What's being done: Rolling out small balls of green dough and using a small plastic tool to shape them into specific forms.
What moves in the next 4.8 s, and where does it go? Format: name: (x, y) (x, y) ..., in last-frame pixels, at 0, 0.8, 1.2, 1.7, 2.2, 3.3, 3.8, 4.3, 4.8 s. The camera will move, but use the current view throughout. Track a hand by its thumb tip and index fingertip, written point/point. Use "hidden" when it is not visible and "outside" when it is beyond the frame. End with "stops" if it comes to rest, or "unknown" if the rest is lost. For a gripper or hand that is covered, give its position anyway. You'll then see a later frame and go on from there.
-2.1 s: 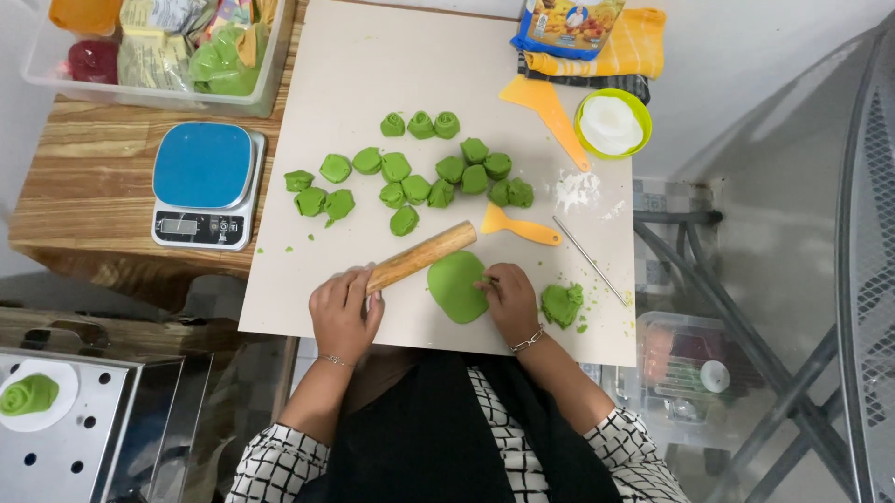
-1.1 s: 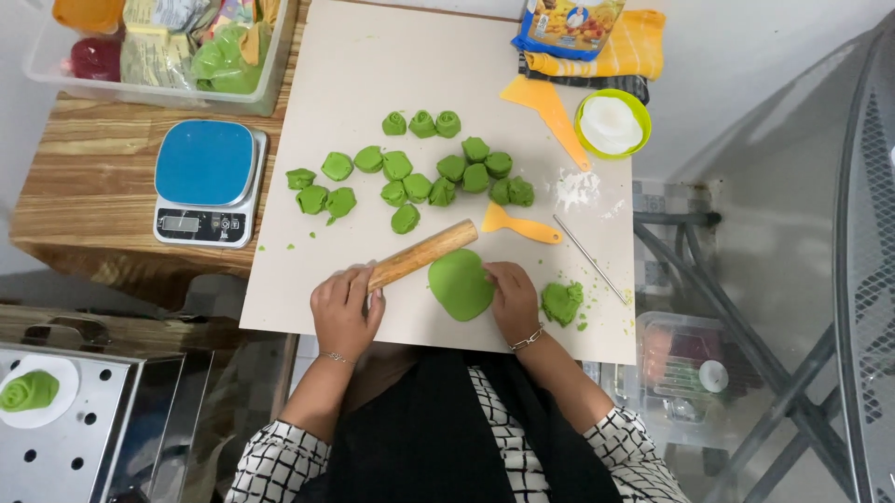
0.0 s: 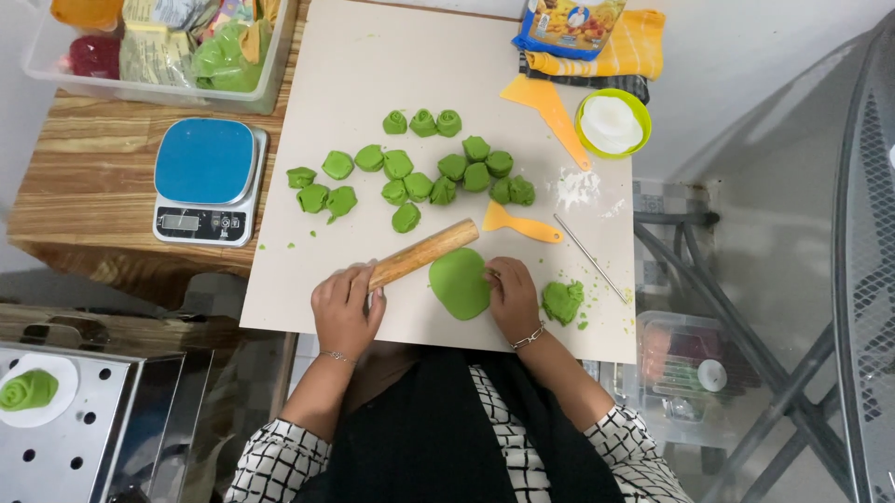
tiny green dough piece: (488, 275) (485, 278) (480, 278) (473, 279) (465, 282) hidden (468, 278) stops
right hand: (491, 271)/(487, 265) (480, 276)/(487, 271) (485, 275)/(484, 268) (480, 280)/(471, 272) (469, 280)/(462, 279) (472, 281)/(462, 277) (504, 265)/(511, 261) (481, 326)/(477, 298) (486, 310)/(491, 280)

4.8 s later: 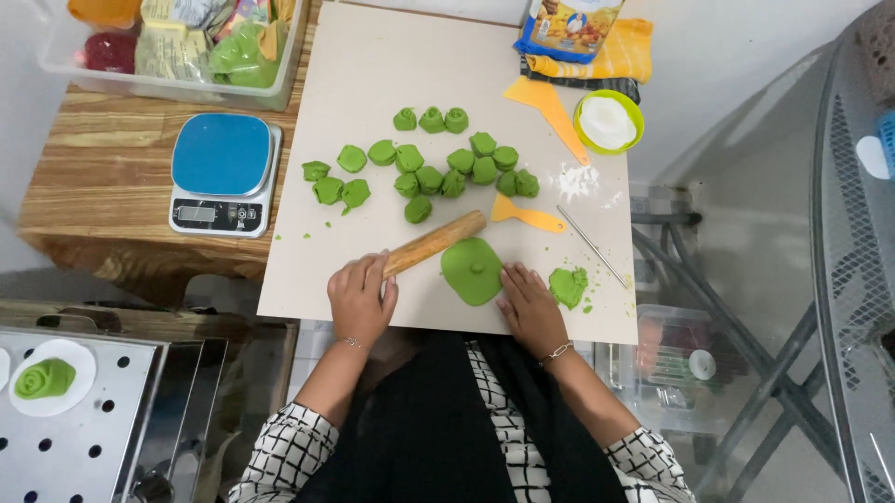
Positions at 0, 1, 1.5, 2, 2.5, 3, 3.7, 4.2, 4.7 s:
wooden rolling pin: (418, 250) (413, 256) (400, 251) (393, 245) stops
small orange plastic scraper: (524, 215) (524, 215) (524, 215) (531, 229) (545, 255) (512, 261) (529, 264) (542, 251) (500, 239)
left hand: (391, 278)/(387, 257) (391, 283)/(383, 261) (375, 277)/(371, 256) (375, 274)/(372, 250) (444, 294)/(445, 274) (451, 291)/(445, 264) stops
right hand: (497, 299)/(501, 270) (519, 294)/(516, 273) (549, 251)/(551, 232) (544, 248)/(557, 242) (541, 252)/(545, 250) (508, 258)/(512, 261) (526, 261)/(529, 267) (541, 247)/(545, 226) (498, 243)/(513, 220)

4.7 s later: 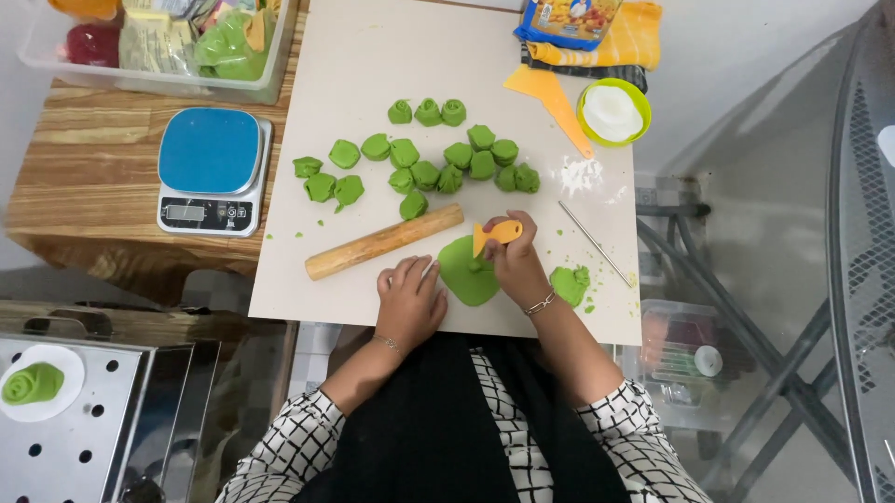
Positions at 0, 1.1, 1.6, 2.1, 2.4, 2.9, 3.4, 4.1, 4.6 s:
small orange plastic scraper: (495, 235) (490, 204) (472, 252) (462, 261) (451, 260) (425, 264) (517, 281) (491, 287) (496, 329)
left hand: (442, 290)/(438, 263) (440, 289)/(439, 265) (431, 290)/(430, 282) (441, 295)/(443, 283) (440, 296)/(442, 285) (439, 296)/(438, 292) (441, 297)/(445, 276) stops
right hand: (492, 239)/(509, 214) (488, 207)/(499, 187) (477, 247)/(477, 254) (472, 256)/(470, 266) (458, 250)/(463, 258) (439, 262)/(435, 257) (530, 271)/(524, 262) (497, 281)/(495, 276) (501, 317)/(495, 314)

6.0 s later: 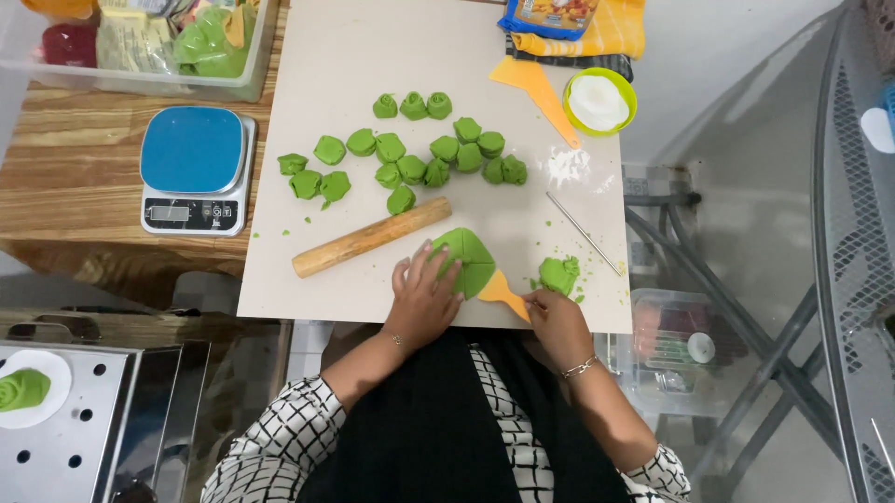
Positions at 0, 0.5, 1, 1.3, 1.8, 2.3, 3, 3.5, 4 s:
small orange plastic scraper: (508, 296) (502, 294) (501, 292) (503, 292) (535, 236) (540, 253) stops
left hand: (459, 293)/(459, 264) (462, 298)/(460, 279) (476, 297)/(467, 278) (465, 285)/(460, 284) (458, 280)/(455, 279) (459, 280)/(456, 275) (451, 270)/(454, 266) (447, 256)/(456, 252) (443, 259)/(460, 255)
right hand: (528, 306)/(523, 299) (517, 298)/(513, 293) (519, 293)/(512, 287) (524, 295)/(518, 289) (506, 271)/(515, 243) (470, 272)/(467, 269) (474, 266)/(474, 262) stops

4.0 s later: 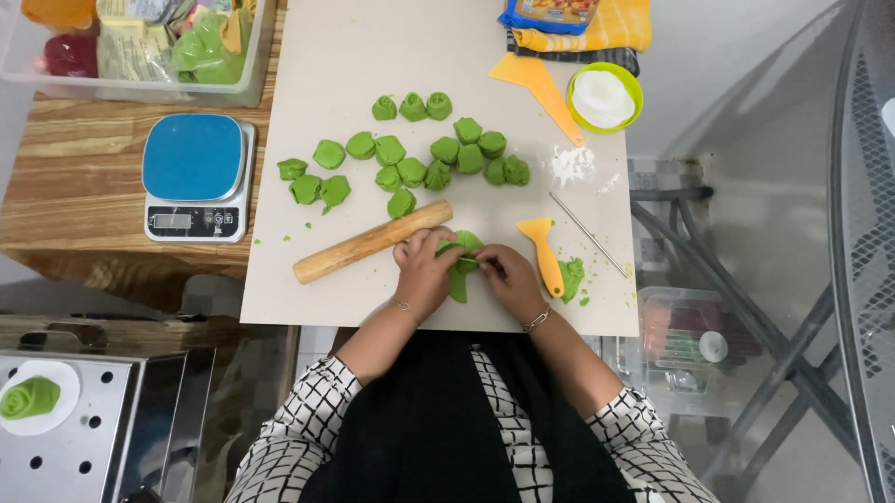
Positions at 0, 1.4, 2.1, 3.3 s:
left hand: (445, 261)/(462, 257) (462, 268)/(462, 258) stops

